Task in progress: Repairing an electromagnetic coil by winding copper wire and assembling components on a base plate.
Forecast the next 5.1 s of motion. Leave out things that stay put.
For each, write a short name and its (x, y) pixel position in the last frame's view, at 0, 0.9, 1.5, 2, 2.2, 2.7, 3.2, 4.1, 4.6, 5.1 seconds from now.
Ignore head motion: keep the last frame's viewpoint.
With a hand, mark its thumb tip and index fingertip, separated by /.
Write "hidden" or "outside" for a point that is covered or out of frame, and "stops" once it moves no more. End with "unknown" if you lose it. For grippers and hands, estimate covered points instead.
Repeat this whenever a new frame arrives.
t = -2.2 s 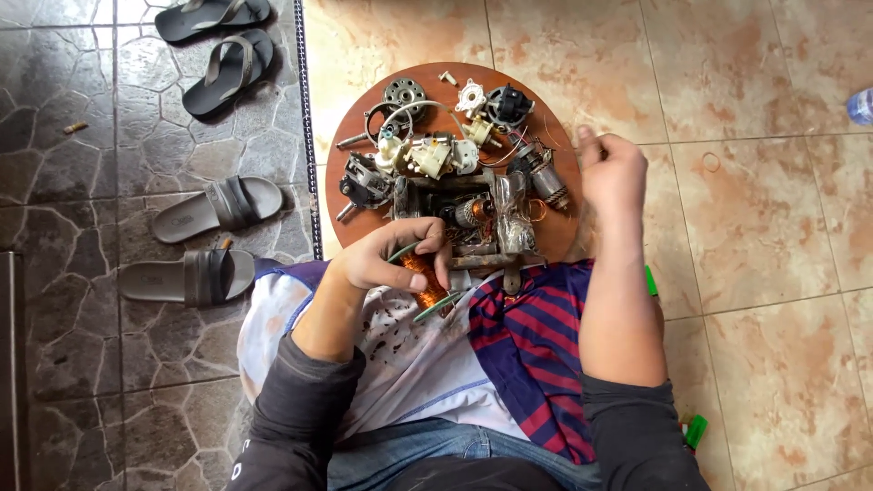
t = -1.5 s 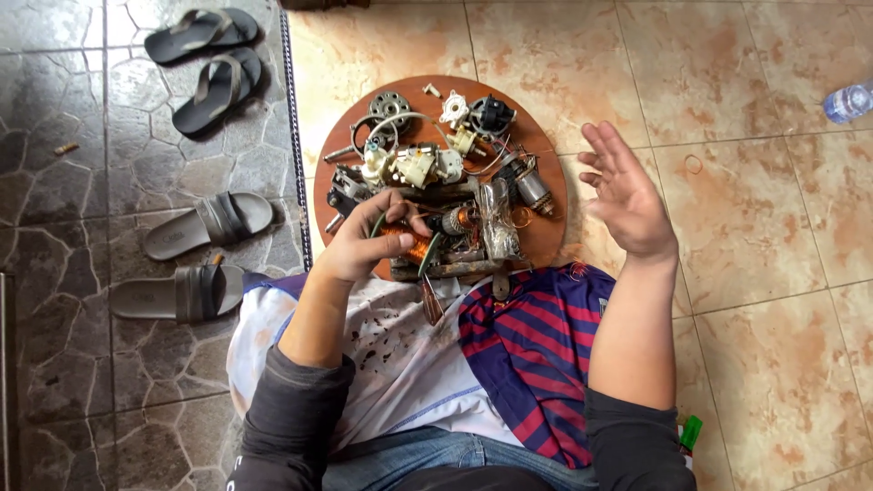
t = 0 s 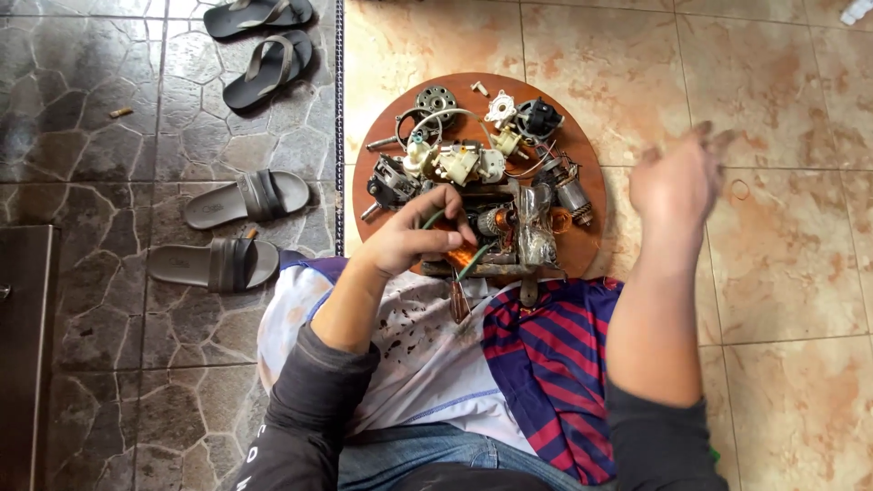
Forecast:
green spool of copper wire: (457, 247) (469, 196) (461, 188) (475, 208) (475, 234) (485, 268) (487, 260) (461, 231) (467, 215) (497, 273)
left hand: (460, 238)/(446, 214) (468, 216)/(440, 188) (460, 194)/(448, 184) (445, 183)/(473, 157) (454, 196)/(480, 195) (496, 283)/(504, 242) (498, 281)/(485, 252) (451, 243)/(479, 213) (482, 227)/(477, 202) (498, 288)/(507, 265)
right hand: (643, 152)/(709, 125) (514, 233)/(509, 251) (500, 255)/(492, 275) (517, 255)/(514, 273) (530, 254)/(526, 272) (544, 250)/(554, 271) (530, 267)/(547, 284) (544, 234)/(540, 234) (542, 252)/(537, 256) (529, 249)/(522, 254)

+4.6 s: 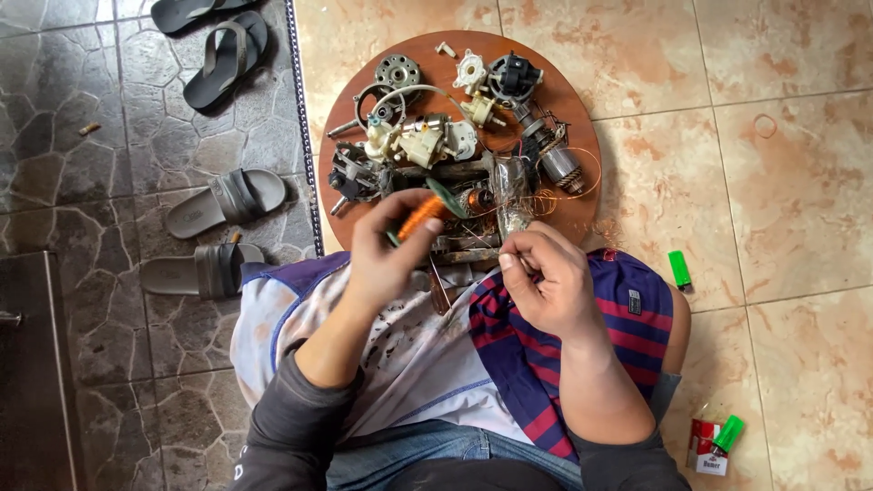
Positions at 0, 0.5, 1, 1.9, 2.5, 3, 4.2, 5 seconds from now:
green spool of copper wire: (426, 214) (459, 278) (447, 221) (456, 239) (461, 273) (406, 264) (425, 224) (439, 216)
left hand: (441, 226)/(436, 197) (460, 294)/(470, 267) (458, 229)/(431, 224) (440, 219)/(426, 220) (472, 284)/(469, 256) (397, 239)/(403, 250) (404, 203)/(403, 211) (447, 214)/(426, 213)
right hand: (503, 252)/(500, 257) (493, 247)/(488, 252) (478, 252)/(474, 255) (481, 240)/(476, 252) (490, 244)/(482, 242) (509, 210)/(513, 196) (470, 258)/(461, 263) (466, 261)/(465, 267)

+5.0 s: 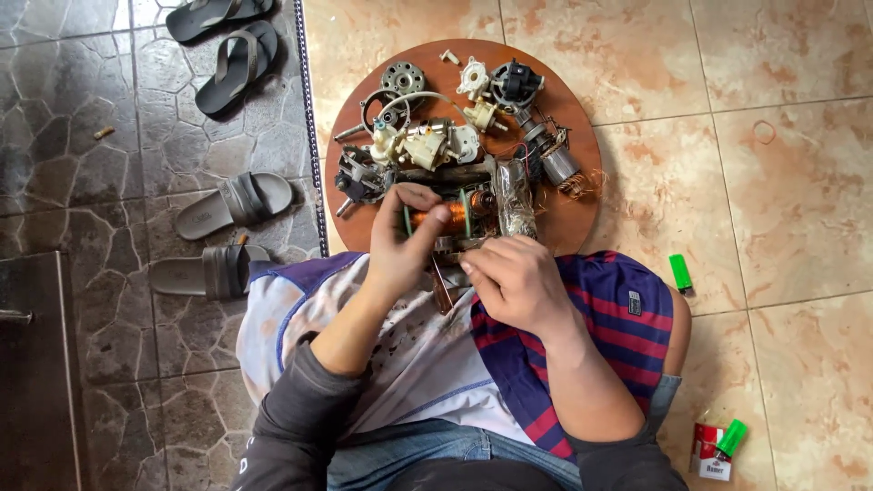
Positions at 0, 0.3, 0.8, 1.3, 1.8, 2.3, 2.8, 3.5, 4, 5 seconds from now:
green spool of copper wire: (439, 215) (452, 273) (455, 350) (421, 361) (425, 351) (442, 356) (446, 395) (322, 315) (257, 303) (358, 379)
left hand: (447, 214)/(426, 213) (451, 254)/(446, 255) (453, 342)/(446, 337) (402, 340)/(408, 349) (423, 339)/(412, 345) (437, 327)/(422, 333) (461, 388)/(461, 381) (318, 305)/(317, 306) (244, 292)/(247, 299) (354, 361)/(355, 369)
right hand: (466, 259)/(465, 265) (487, 238)/(478, 237) (481, 310)/(470, 317) (453, 366)/(453, 370) (461, 383)/(455, 379) (472, 390)/(469, 391) (484, 387)/(468, 339) (740, 277)/(734, 280) outside (581, 240)/(571, 203)

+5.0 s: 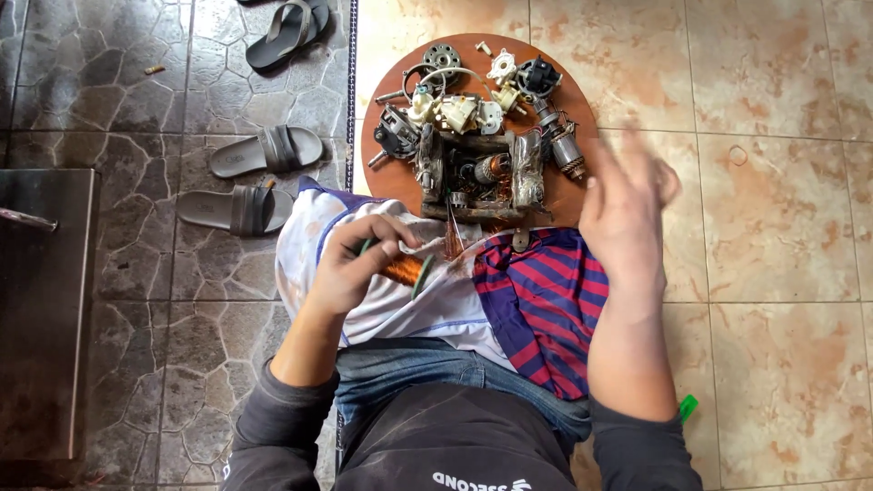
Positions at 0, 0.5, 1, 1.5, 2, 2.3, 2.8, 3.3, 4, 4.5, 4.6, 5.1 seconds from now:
green spool of copper wire: (397, 266) (399, 260) (393, 266) (259, 191) (269, 224) (394, 302) (414, 292) (415, 277) (448, 289) (449, 301) (440, 265) (454, 291)
left hand: (397, 248)/(395, 258) (389, 241)/(389, 245) (381, 241)/(385, 249) (223, 176)/(235, 183) (244, 200)/(253, 211) (400, 294)/(399, 297) (419, 283)/(414, 286) (415, 263)/(416, 265) (453, 273)/(450, 278) (438, 259)/(453, 288) (425, 247)/(427, 236) (449, 275)/(436, 281)
right hand: (594, 177)/(590, 145) (451, 226)/(492, 201) (495, 215)/(496, 200) (635, 235)/(644, 211) (656, 252)/(659, 237) (496, 171)/(495, 145) (492, 170)/(490, 158) (663, 42)/(664, 31) (479, 259)/(480, 266) (481, 284)/(477, 285) (449, 327)/(448, 328) (478, 328)/(477, 324)

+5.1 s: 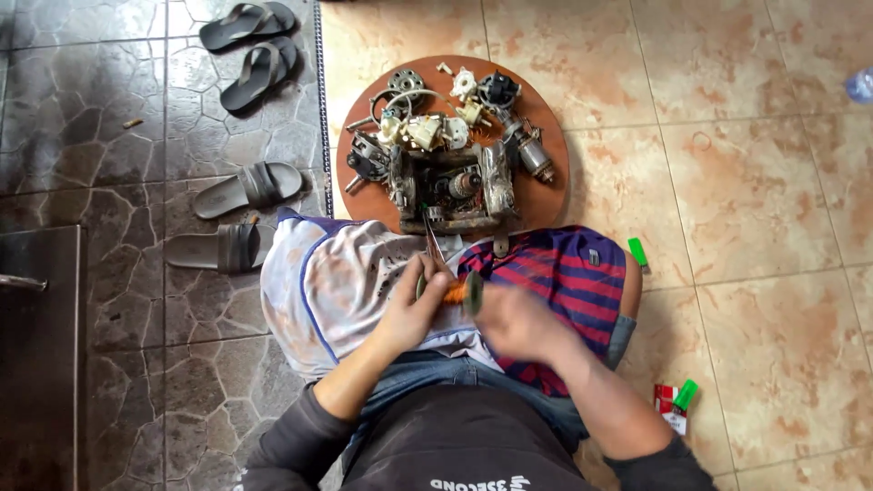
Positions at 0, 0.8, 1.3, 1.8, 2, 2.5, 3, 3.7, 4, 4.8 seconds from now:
green spool of copper wire: (452, 292) (459, 311) (483, 133) (450, 108) (451, 119) (442, 122) (445, 124) (421, 139) (333, 79) (395, 103)
left hand: (444, 277)/(433, 285) (472, 327)/(474, 299) (495, 158)/(499, 132) (445, 103)/(460, 104) (441, 116)/(465, 115) (430, 116)/(448, 109) (436, 119)/(454, 110) (413, 126)/(432, 130) (308, 61)/(328, 57) (372, 80)/(403, 86)
right hand: (478, 326)/(477, 323) (480, 302)/(488, 306) (508, 133)/(495, 126) (509, 127)/(522, 116) (536, 100)/(565, 115) (497, 157)/(499, 110) (519, 125)/(548, 154) (647, 104)/(648, 119) (714, 121)/(712, 138) (533, 125)/(544, 123)

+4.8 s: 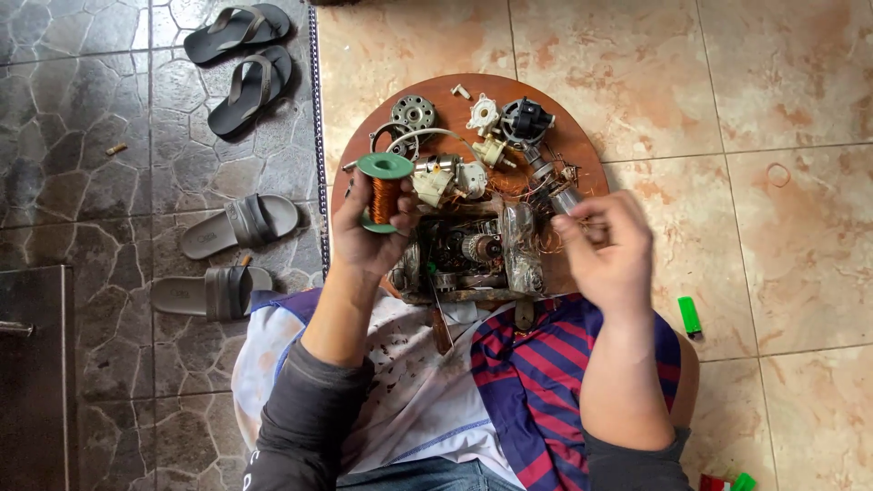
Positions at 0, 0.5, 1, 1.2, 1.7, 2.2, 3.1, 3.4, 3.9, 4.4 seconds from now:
green spool of copper wire: (383, 192) (396, 190) (438, 219) (443, 221) (447, 218) (456, 241) (461, 245) (455, 233) (448, 228) (448, 222)
left hand: (353, 169)/(393, 169) (381, 170)/(404, 168) (422, 201)/(449, 200) (425, 200)/(452, 200) (432, 200)/(459, 181) (450, 228)/(476, 204) (460, 232)/(481, 213) (445, 210)/(476, 200) (440, 201)/(468, 193) (446, 200)/(453, 189)
right hand: (556, 216)/(571, 214) (767, 203)/(772, 215) (483, 247)/(490, 214) (490, 241)/(493, 224) (510, 234)/(495, 229) (532, 217)/(526, 211) (531, 218)/(537, 218) (508, 243)/(514, 245) (537, 247)/(568, 266) (587, 225)/(590, 228)

